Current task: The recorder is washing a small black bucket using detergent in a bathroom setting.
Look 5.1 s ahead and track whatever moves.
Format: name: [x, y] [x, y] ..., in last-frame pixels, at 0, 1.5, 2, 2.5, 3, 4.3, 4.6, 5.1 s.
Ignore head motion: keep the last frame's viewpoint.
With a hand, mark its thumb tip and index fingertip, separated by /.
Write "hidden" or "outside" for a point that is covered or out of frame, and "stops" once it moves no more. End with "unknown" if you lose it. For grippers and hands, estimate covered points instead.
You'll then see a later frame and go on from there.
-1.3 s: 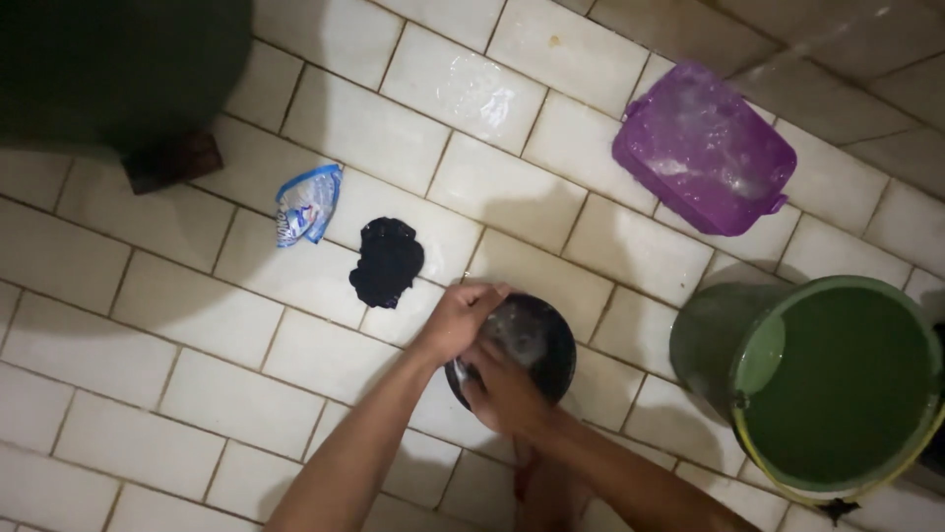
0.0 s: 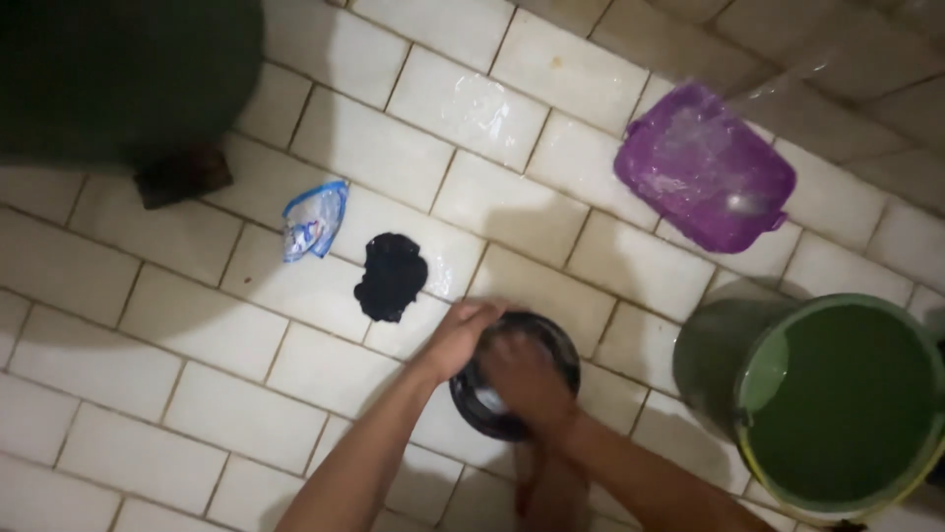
small black bucket: [514, 375] [521, 368] [521, 373] [524, 360] [471, 324] [472, 226] [463, 248] [501, 246]
small dark scrubbing cloth: hidden [518, 357] [501, 360] [502, 347] [504, 332] [552, 234] [518, 176] [482, 131]
left hand: [500, 302]/[517, 309] [501, 305]/[518, 306] [504, 302]/[513, 310] [497, 306]/[495, 323] [434, 263]/[475, 256] [382, 215]/[436, 204] [405, 234]/[448, 251] [475, 266]/[489, 279]
right hand: [504, 391]/[494, 367] [511, 385]/[518, 356] [497, 386]/[492, 361] [506, 392]/[506, 360] [490, 372]/[486, 323] [529, 236]/[532, 203] [498, 193]/[497, 182] [458, 156]/[471, 133]

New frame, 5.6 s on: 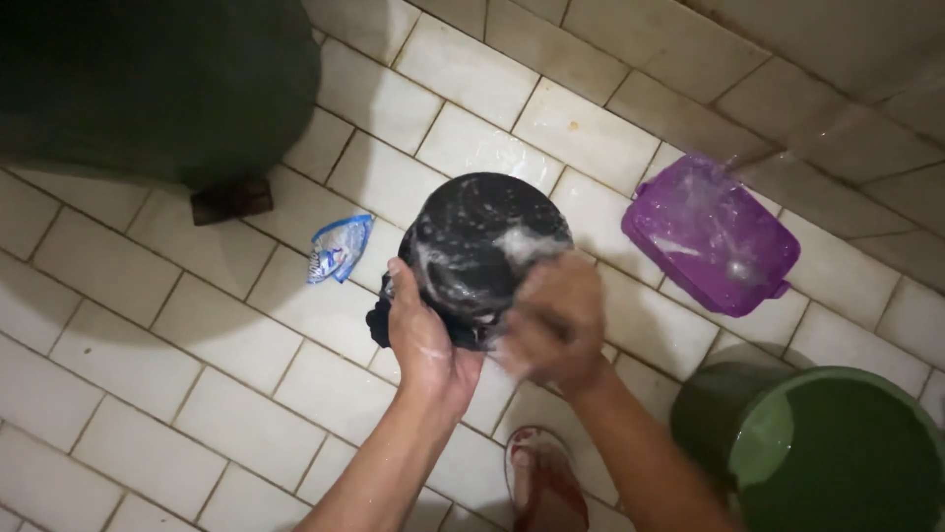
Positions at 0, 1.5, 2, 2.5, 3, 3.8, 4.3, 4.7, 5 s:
small black bucket: [484, 260] [427, 243] [446, 246] [506, 252] [485, 251] [526, 282] [551, 321] [544, 324] [530, 309]
small dark scrubbing cloth: [540, 318] [463, 288] [531, 228] [534, 352] [553, 287] [516, 316] [545, 296] [520, 373] [489, 364]
left hand: [393, 262]/[444, 246] [392, 252]/[425, 249] [346, 256]/[398, 268] [420, 232]/[495, 250] [469, 297]/[429, 259] [502, 329]/[461, 265] [514, 352]/[489, 279] [490, 337]/[492, 271] [473, 308]/[510, 238]
right hand: [515, 314]/[521, 291] [444, 277]/[445, 249] [531, 188]/[485, 199] [524, 331]/[521, 315] [536, 272]/[543, 261] [513, 321]/[509, 291] [537, 306]/[539, 281] [512, 412]/[504, 372] [515, 381]/[499, 358]

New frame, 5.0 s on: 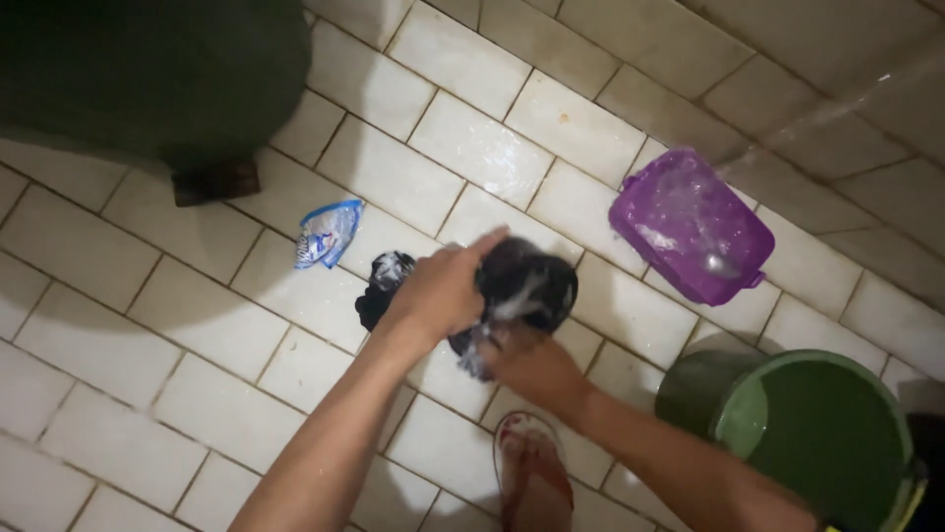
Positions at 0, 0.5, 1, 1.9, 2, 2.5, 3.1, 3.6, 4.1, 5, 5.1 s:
small black bucket: [520, 296] [496, 257] [504, 294] [499, 291] [500, 274] [482, 265] [477, 288] [443, 235] [434, 268] [449, 249] [414, 255]
small dark scrubbing cloth: [477, 350] [480, 306] [496, 281] [480, 324] [477, 317] [568, 264] [444, 212] [550, 188] [497, 225] [467, 127] [421, 201]
left hand: [464, 293]/[502, 225] [452, 276]/[436, 243] [472, 322]/[445, 271] [468, 301]/[448, 248] [462, 275]/[439, 231] [397, 226]/[460, 231] [443, 261]/[457, 286] [357, 241]/[399, 226] [355, 247]/[400, 237] [409, 291]/[418, 285] [387, 284]/[396, 266]
right hand: [503, 368]/[487, 345] [506, 312]/[490, 293] [502, 294]/[514, 269] [485, 355]/[476, 321] [470, 358]/[472, 293] [529, 288]/[516, 285] [440, 229]/[462, 218] [524, 205]/[533, 174] [435, 247]/[454, 230] [417, 178]/[435, 153] [404, 227]/[419, 185]

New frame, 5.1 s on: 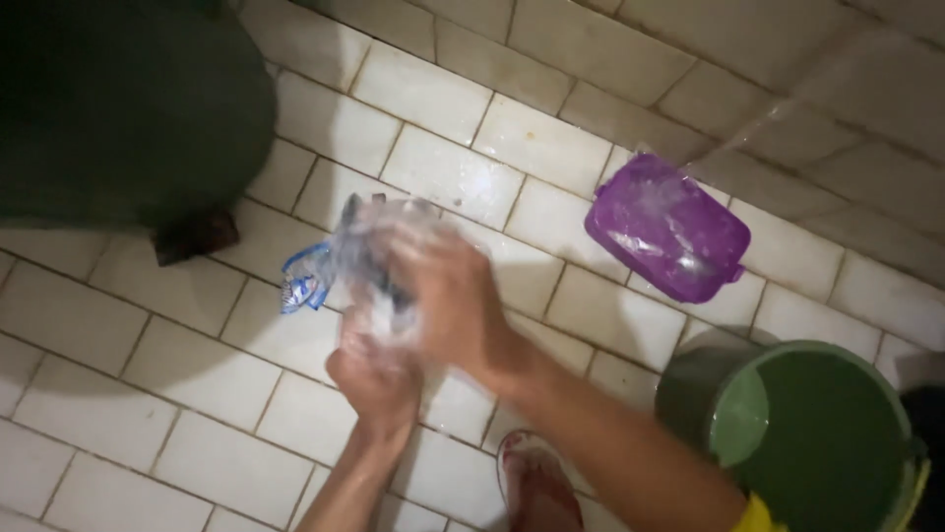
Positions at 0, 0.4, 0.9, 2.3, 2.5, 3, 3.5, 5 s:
small black bucket: [391, 288] [429, 288] [435, 291] [495, 330] [480, 306] [621, 218] [689, 162] [632, 170]
small dark scrubbing cloth: [369, 248] [545, 251] [399, 397] [587, 272] [576, 279] [530, 308] stops
left hand: [367, 320]/[376, 301] [366, 297]/[395, 276] [360, 305]/[396, 295] [458, 302]/[468, 303] [482, 317]/[487, 305] [613, 273]/[628, 255] [646, 201]/[600, 149] [604, 202]/[544, 158]
right hand: [369, 267]/[380, 225] [506, 243]/[499, 220] [402, 367]/[391, 357] [572, 294]/[586, 281] [569, 326]/[577, 278] [653, 259]/[625, 266] [706, 163]/[734, 153] [705, 111]/[675, 142]

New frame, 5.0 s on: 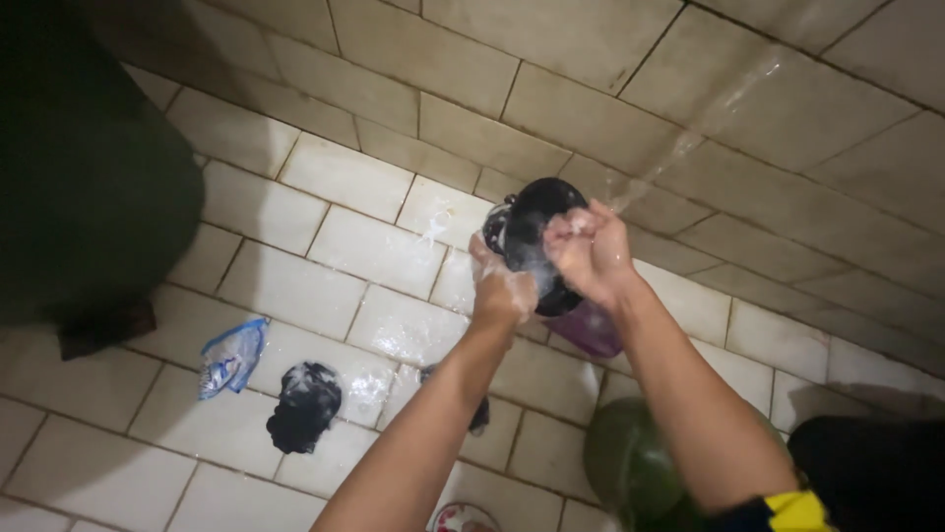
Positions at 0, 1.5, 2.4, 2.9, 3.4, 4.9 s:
small black bucket: [543, 245] [636, 261] [551, 226] [621, 253] [582, 222] [575, 228]
left hand: [523, 274]/[467, 236] [582, 200]/[578, 212] [484, 204]/[510, 219] [572, 207]/[567, 225] [547, 272]/[512, 217] [544, 263]/[506, 215]
right hand: [598, 195]/[576, 221] [669, 275]/[648, 246] [593, 229]/[585, 197] [600, 293]/[601, 297] [585, 276]/[588, 273] [555, 259]/[571, 256]

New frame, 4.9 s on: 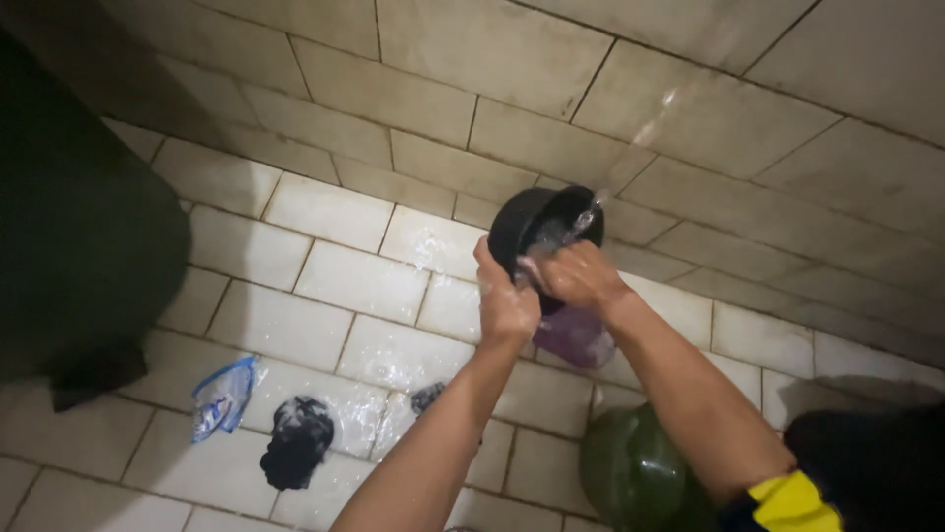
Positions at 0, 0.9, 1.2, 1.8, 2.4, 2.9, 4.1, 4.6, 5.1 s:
small black bucket: [546, 244] [651, 258] [629, 265] [577, 271] [585, 262] [557, 220] [564, 231] [557, 264] [583, 333]
left hand: [518, 280]/[478, 236] [579, 255]/[567, 243] [543, 228]/[547, 225] [552, 255]/[552, 209] [540, 199]/[570, 232] [546, 182]/[544, 204] [545, 240]/[527, 220] [512, 267]/[502, 233] [530, 293]/[544, 299]
right hand: [531, 274]/[546, 271] [651, 310]/[717, 275] [619, 312]/[640, 285] [579, 283]/[576, 279] [580, 276]/[536, 279] [608, 233]/[604, 195] [547, 307]/[547, 289] [562, 333]/[563, 317] [637, 322]/[606, 311]

